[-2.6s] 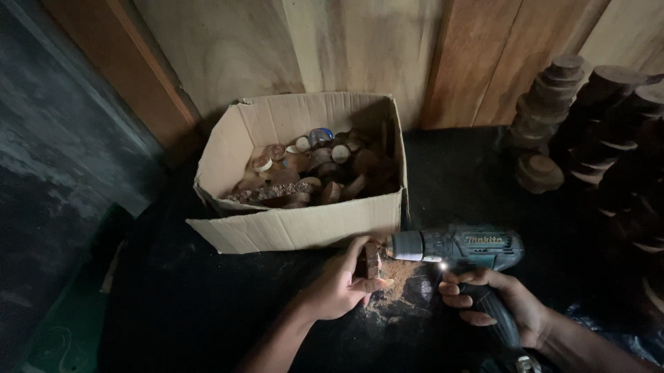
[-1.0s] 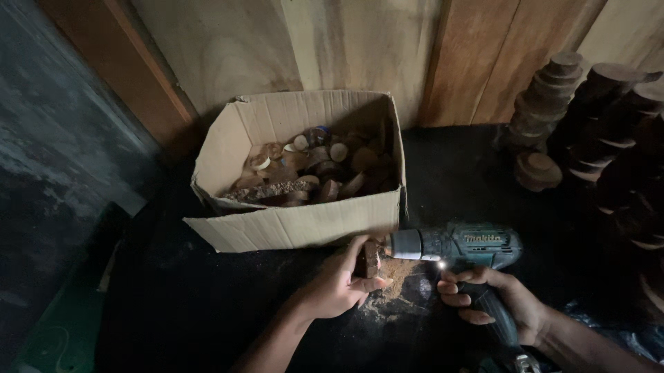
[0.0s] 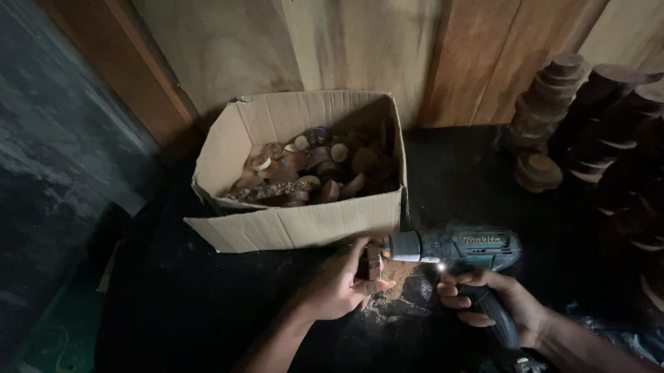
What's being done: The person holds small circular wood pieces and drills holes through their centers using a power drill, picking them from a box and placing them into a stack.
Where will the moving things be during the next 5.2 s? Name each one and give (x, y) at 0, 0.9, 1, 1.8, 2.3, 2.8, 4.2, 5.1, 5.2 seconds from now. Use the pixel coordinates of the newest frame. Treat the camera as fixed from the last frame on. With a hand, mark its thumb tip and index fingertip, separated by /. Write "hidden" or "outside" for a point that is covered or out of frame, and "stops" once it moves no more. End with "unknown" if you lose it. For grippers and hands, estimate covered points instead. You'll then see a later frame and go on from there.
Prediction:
left hand: (389, 284)/(383, 252) (389, 278)/(381, 246) (387, 279)/(381, 246) (384, 276)/(378, 245) (383, 274)/(376, 243) (384, 277)/(383, 243) (383, 278)/(380, 238) (384, 276)/(385, 238) (382, 272)/(383, 237)

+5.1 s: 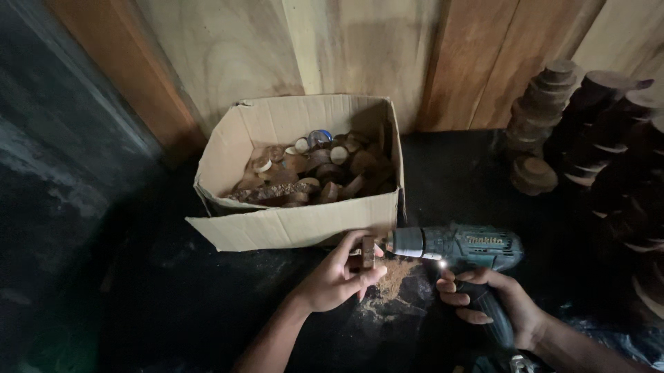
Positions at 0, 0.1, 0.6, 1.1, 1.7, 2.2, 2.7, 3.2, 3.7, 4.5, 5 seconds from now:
teal Makita cordless drill: (471, 250) (471, 250) (469, 251) (467, 252) (466, 252) (473, 250) (478, 249) (477, 248) (464, 253) (450, 253) (451, 260)
thick dark wood disc: (368, 253) (369, 252) (370, 253) (373, 258) (373, 257) (368, 251) (357, 248) (344, 252) (346, 245) (385, 232) (425, 243)
left hand: (381, 275)/(382, 239) (379, 271)/(381, 237) (382, 276)/(377, 245) (385, 280)/(382, 246) (385, 280)/(382, 246) (378, 272)/(376, 244) (366, 260)/(372, 241) (347, 246)/(363, 240) (362, 249)/(364, 245) (396, 238)/(401, 235) (424, 222)/(426, 227)
right hand: (462, 277)/(449, 279) (466, 279)/(453, 279) (464, 280)/(447, 280) (461, 279)/(449, 285) (461, 281)/(447, 283) (466, 277)/(451, 281) (474, 275)/(457, 277) (470, 273)/(446, 271) (455, 272)/(437, 279) (437, 266)/(424, 260) (432, 272)/(443, 220)

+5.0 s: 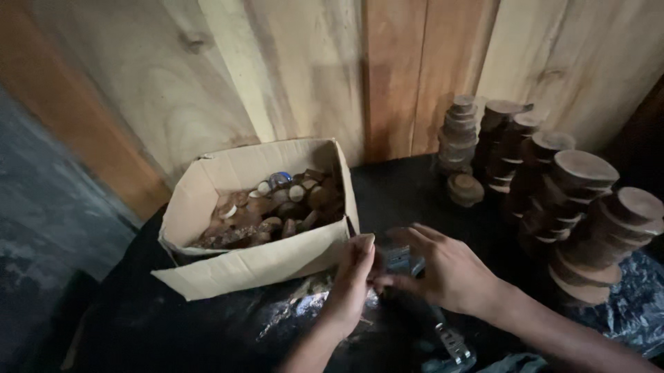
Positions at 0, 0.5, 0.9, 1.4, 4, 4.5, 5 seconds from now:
thick dark wood disc: (375, 263) (416, 231) (454, 174) (458, 175) (465, 177) stops
small pale wood disc: hidden hidden hidden hidden (244, 198) (247, 184) (292, 228)
left hand: (370, 244)/(374, 249) (399, 235)/(398, 214) (380, 305)/(367, 256) (349, 305)/(341, 264) (245, 206)/(233, 205) (246, 178)/(242, 183) (301, 239)/(290, 229)
right hand: (379, 288)/(386, 240) (407, 247)/(413, 220) (445, 187)/(458, 170) (453, 186)/(467, 176) unknown

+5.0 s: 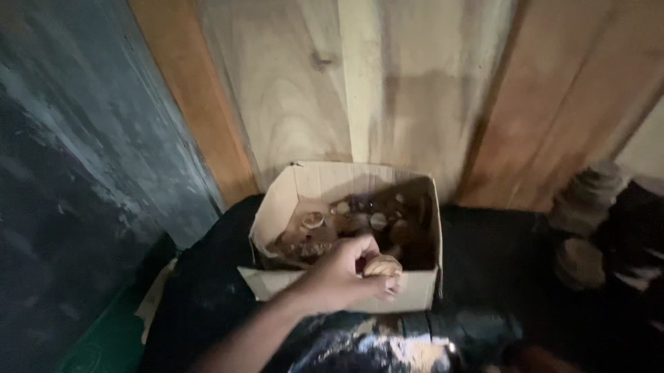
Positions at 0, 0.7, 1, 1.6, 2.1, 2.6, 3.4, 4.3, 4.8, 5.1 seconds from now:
teal Makita cordless drill: (467, 332) (478, 344) (477, 340) (542, 347) (514, 337) (505, 341) stops
small pale wood disc: (382, 269) (385, 338) (381, 330) (378, 312) (387, 317) (390, 322) (396, 326) (394, 323) stops
left hand: (392, 285)/(380, 271) (373, 313)/(398, 321) (369, 310)/(392, 312) (383, 319)/(389, 300) (387, 311)/(401, 312) (385, 308)/(413, 314) (386, 310)/(416, 340) (384, 311)/(409, 324) (395, 321)/(408, 325) (398, 321)/(408, 319)
right hand: (525, 368)/(534, 371) (489, 371)/outside (485, 361)/(461, 363) (584, 371)/(515, 372) (529, 362)/(491, 362) (505, 361)/(480, 364) outside/(472, 364) outside/(476, 372) stops

